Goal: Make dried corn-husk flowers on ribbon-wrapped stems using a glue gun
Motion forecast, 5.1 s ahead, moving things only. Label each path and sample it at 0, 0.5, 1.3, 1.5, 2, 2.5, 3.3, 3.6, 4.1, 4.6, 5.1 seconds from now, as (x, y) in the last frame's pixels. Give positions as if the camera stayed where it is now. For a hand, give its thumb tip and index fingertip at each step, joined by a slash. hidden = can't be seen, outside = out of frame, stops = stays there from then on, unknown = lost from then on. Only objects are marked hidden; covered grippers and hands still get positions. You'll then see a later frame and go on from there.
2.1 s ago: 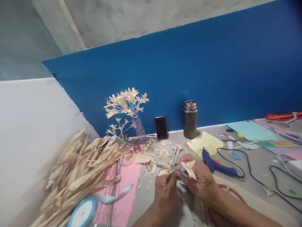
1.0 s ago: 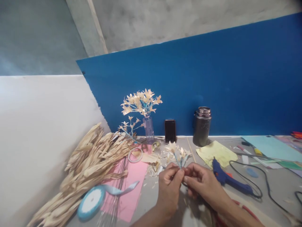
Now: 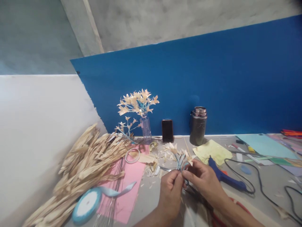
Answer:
corn-husk flower sprig with blue ribbon-wrapped stems: (180, 164) (184, 167) (187, 174) (187, 170) (188, 172) (187, 171) (188, 170) (188, 169) (189, 170) (187, 169) (185, 166)
left hand: (183, 172)/(184, 189) (185, 173)/(188, 191) (190, 182)/(188, 188) (189, 175)/(183, 183) (187, 184)/(192, 197) (186, 178)/(190, 191) (186, 177)/(193, 191) (185, 176)/(186, 186) (193, 193)/(193, 202) (191, 184)/(198, 198) (185, 173)/(188, 180)
right hand: (182, 170)/(185, 173) (182, 171)/(184, 169) (186, 173)/(187, 173) (185, 169)/(187, 171) (186, 175)/(186, 178) (186, 173)/(186, 176) (186, 169)/(187, 172) (183, 168)/(186, 170) (188, 168)/(190, 169) (186, 169)/(188, 169) (183, 167)/(183, 164)

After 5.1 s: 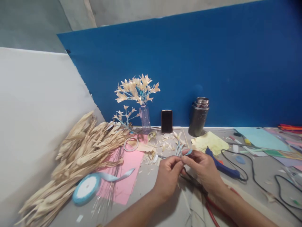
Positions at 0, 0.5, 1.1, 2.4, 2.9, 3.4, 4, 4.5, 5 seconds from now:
corn-husk flower sprig with blue ribbon-wrapped stems: (184, 155) (149, 135) (161, 143) (173, 152) (170, 149) (171, 150) (172, 150) (174, 150) (177, 150)
left hand: (183, 162)/(186, 168) (155, 137)/(155, 142) (164, 146)/(164, 152) (177, 156)/(178, 160) (174, 155)/(174, 158) (175, 155)/(171, 153) (177, 157)/(171, 154) (177, 158)/(173, 155) (175, 158)/(174, 162)
right hand: (182, 156)/(182, 153) (185, 151)/(184, 153) (175, 148)/(181, 153) (175, 152)/(180, 159) (173, 154)/(176, 159) (173, 159)/(172, 161) (174, 153)/(177, 161) (175, 153)/(179, 162) (178, 150)/(185, 160)

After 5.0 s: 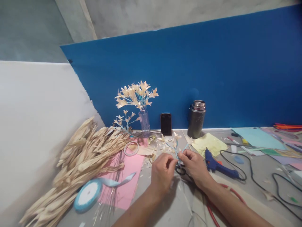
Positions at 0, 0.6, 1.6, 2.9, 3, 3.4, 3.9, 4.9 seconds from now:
corn-husk flower sprig with blue ribbon-wrapped stems: (176, 153) (177, 152) (175, 150) (181, 149) (182, 150) (176, 151) (178, 150) (162, 142)
left hand: (175, 160)/(174, 164) (178, 162)/(179, 167) (182, 168)/(180, 163) (185, 163)/(182, 167) (184, 163)/(182, 167) (185, 164)/(180, 164) (183, 160)/(182, 165) (169, 151)/(166, 151)
right hand: (178, 152)/(184, 161) (178, 152)/(182, 161) (177, 152)/(182, 162) (180, 151)/(182, 158) (180, 151)/(182, 158) (180, 151)/(182, 160) (180, 152)/(181, 160) (187, 151)/(186, 156)

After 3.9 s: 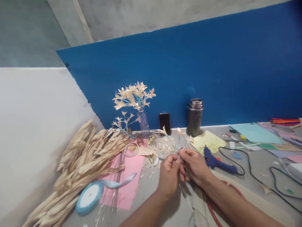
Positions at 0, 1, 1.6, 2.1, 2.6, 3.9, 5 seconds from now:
corn-husk flower sprig with blue ribbon-wrapped stems: (177, 149) (160, 141) (158, 142) (169, 148) (171, 151) (166, 148) (171, 149)
left hand: (182, 158)/(182, 163) (168, 150)/(165, 150) (165, 150)/(163, 150) (174, 155)/(172, 154) (174, 155)/(173, 165) (170, 152)/(167, 154) (174, 155)/(173, 161)
right hand: (178, 150)/(180, 159) (186, 149)/(185, 154) (184, 155)/(185, 161) (176, 157)/(175, 162) stops

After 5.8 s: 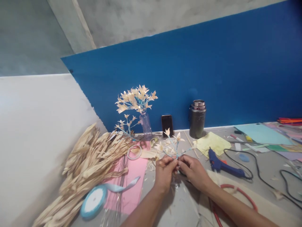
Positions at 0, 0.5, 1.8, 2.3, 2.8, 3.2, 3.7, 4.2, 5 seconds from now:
corn-husk flower sprig with blue ribbon-wrapped stems: (175, 152) (179, 153) (179, 154) (184, 150) (181, 154) (181, 157) (180, 155) (182, 155) (185, 155)
left hand: (180, 159)/(179, 165) (181, 160)/(179, 162) (180, 162)/(175, 159) (176, 160)/(178, 158) (179, 164)/(180, 166) (184, 165)/(178, 169) (182, 160)/(177, 168) (185, 162)/(181, 172) (187, 164)/(183, 171)
right hand: (178, 161)/(179, 169) (178, 157)/(178, 164) (177, 160)/(179, 163) (181, 154)/(182, 158) (179, 158)/(180, 163) (178, 161)/(178, 162) (178, 162)/(179, 161) (178, 161)/(181, 163) (187, 164)/(177, 150)

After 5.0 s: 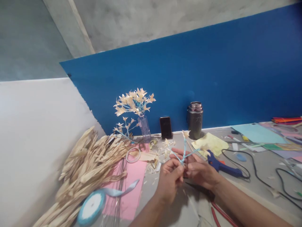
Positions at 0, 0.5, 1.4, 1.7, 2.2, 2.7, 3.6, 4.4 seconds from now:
corn-husk flower sprig with blue ribbon-wrapped stems: (183, 156) (183, 159) (178, 154) (174, 153) (181, 155) (182, 151) (178, 156) (177, 153)
left hand: (185, 166)/(182, 173) (187, 170)/(186, 173) (182, 162)/(183, 163) (177, 159)/(179, 161) (183, 163)/(185, 169) (181, 164)/(184, 165) (180, 160)/(179, 161) (177, 159)/(178, 169)
right hand: (185, 166)/(175, 152) (182, 166)/(176, 162) (178, 161)/(181, 162) (177, 163)/(176, 160) (179, 163)/(179, 163) (178, 157)/(178, 161) (177, 165)/(177, 165) (176, 160)/(179, 168)

